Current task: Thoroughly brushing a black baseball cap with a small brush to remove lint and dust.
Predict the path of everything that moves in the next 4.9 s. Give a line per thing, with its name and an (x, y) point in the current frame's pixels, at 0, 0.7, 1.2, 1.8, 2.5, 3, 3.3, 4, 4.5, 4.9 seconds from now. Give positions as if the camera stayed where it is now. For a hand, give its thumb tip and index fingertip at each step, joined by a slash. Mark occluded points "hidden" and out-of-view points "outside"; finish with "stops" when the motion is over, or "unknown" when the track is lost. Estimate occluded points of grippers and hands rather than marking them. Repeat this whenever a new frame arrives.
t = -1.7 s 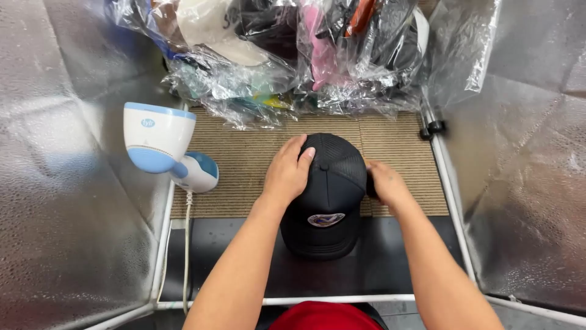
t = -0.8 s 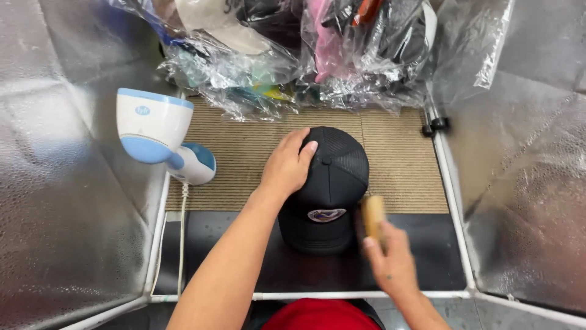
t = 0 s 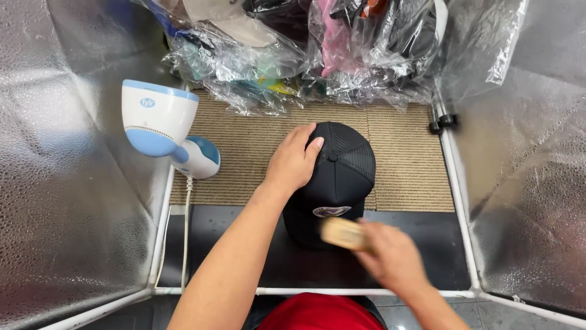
small wooden bristle brush: (346, 235) (364, 230) (337, 255) (290, 232) (386, 216) (387, 212) (357, 227) (370, 241) (352, 231) (351, 221)
right hand: (356, 253)/(361, 225) (378, 243)/(379, 222) (358, 254)/(346, 234) (291, 256)/(306, 237) (397, 236)/(401, 207) (390, 230)/(398, 201) (372, 243)/(372, 215) (379, 263)/(385, 229) (363, 251)/(366, 223) (370, 233)/(370, 208)

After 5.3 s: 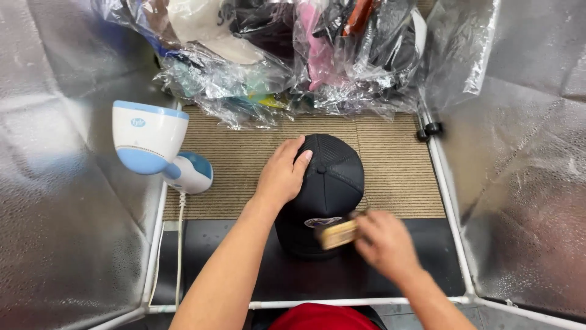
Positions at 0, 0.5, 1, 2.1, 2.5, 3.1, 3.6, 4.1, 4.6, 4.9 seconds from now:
small wooden bristle brush: (340, 234) (377, 180) (377, 180) (375, 165) (369, 196) (373, 170) (345, 164) (357, 163) (365, 158) (275, 159)
left hand: (308, 153)/(302, 137) (309, 150)/(302, 138) (309, 151)/(299, 136) (331, 224)/(324, 194) (324, 224)/(324, 193) (323, 224)/(323, 196) (336, 177)/(324, 165) (346, 178)/(350, 167) (358, 170)/(367, 160) (281, 155)/(271, 163)
right hand: (360, 239)/(356, 218) (367, 199)/(390, 174) (376, 189)/(388, 176) (374, 179)/(382, 161) (369, 190)/(371, 187) (374, 183)/(382, 171) (357, 172)/(382, 146) (309, 224)/(328, 195) stops

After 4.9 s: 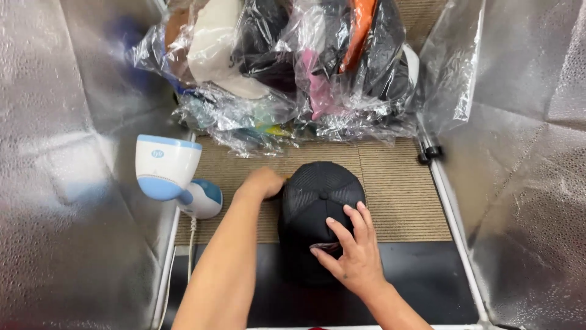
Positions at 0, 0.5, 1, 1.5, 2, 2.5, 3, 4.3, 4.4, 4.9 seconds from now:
small wooden bristle brush: (279, 185) (275, 188) (270, 223) (273, 217) (271, 216) (273, 207) (287, 185) (328, 165) (360, 196) (309, 150)
left hand: (285, 181)/(275, 189) (273, 194)/(271, 189) (272, 234)/(267, 222) (279, 239)/(263, 213) (273, 225)/(264, 212) (280, 217)/(266, 200) (293, 203)/(283, 183) (321, 187)/(321, 173) (347, 210)/(358, 198) (302, 164)/(306, 148)

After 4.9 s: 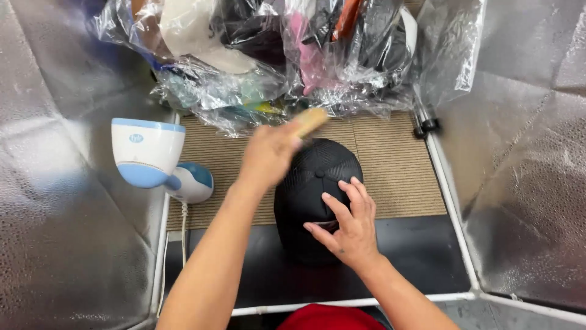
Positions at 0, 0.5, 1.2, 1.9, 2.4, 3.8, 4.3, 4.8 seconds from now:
small wooden bristle brush: (303, 126) (277, 143) (311, 151) (316, 227) (339, 130) (295, 160) (318, 160) (369, 179)
left hand: (296, 143)/(299, 124) (275, 149)/(269, 141) (309, 179)/(306, 161) (318, 244)/(317, 223) (333, 226)/(324, 203) (330, 224)/(322, 203) (293, 160)/(294, 149) (299, 150)/(299, 139)
right hand: (306, 224)/(325, 194) (306, 222)/(325, 193) (308, 225)/(324, 196) (334, 245)/(318, 219) (344, 147)/(346, 123) (300, 177)/(293, 160) (322, 184)/(312, 160) (374, 190)/(384, 160)

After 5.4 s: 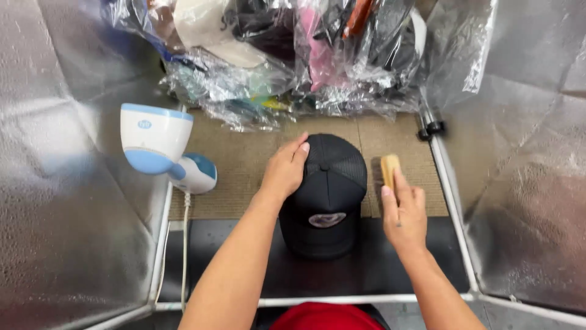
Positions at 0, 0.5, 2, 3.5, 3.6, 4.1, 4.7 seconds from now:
small wooden bristle brush: (388, 178) (340, 181) (370, 192) (349, 142) (305, 132) (305, 143) (267, 198)
left hand: (305, 145)/(306, 135) (305, 146)/(306, 135) (305, 147)/(303, 137) (349, 153)/(341, 143) (314, 125)/(301, 136) (303, 158)/(297, 141) (269, 207)/(262, 196)
right hand: (388, 191)/(398, 170) (363, 189)/(371, 170) (370, 187)/(373, 187) (313, 218)/(319, 195) stops

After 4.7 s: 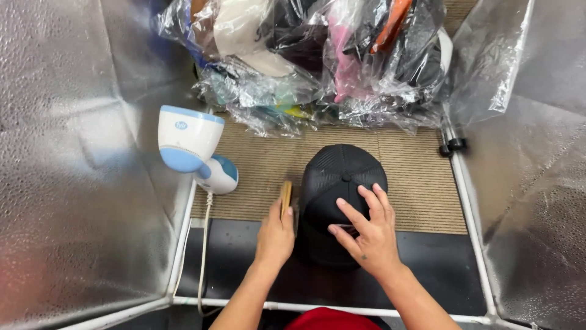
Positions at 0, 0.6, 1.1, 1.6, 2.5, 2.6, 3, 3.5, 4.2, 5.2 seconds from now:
small wooden bristle brush: (287, 203) (357, 189) (294, 169) (296, 195) (308, 158) (304, 151) (329, 144) (353, 142) (298, 167) (355, 172)
left hand: (289, 211)/(282, 201) (350, 214)/(353, 191) (293, 185)/(283, 167) (298, 215)/(285, 192) (310, 157)/(308, 158) (300, 150)/(297, 150) (325, 143)/(325, 143) (342, 149)/(343, 141) (297, 182)/(290, 164) (350, 221)/(332, 183)
right hand: (333, 229)/(340, 205) (334, 228)/(345, 210) (335, 229)/(347, 203) (336, 230)/(347, 206) (338, 227)/(349, 203) (339, 226)/(349, 202) (339, 231)/(349, 207) (338, 229)/(349, 205) (336, 229)/(346, 205) (359, 191)/(363, 172)

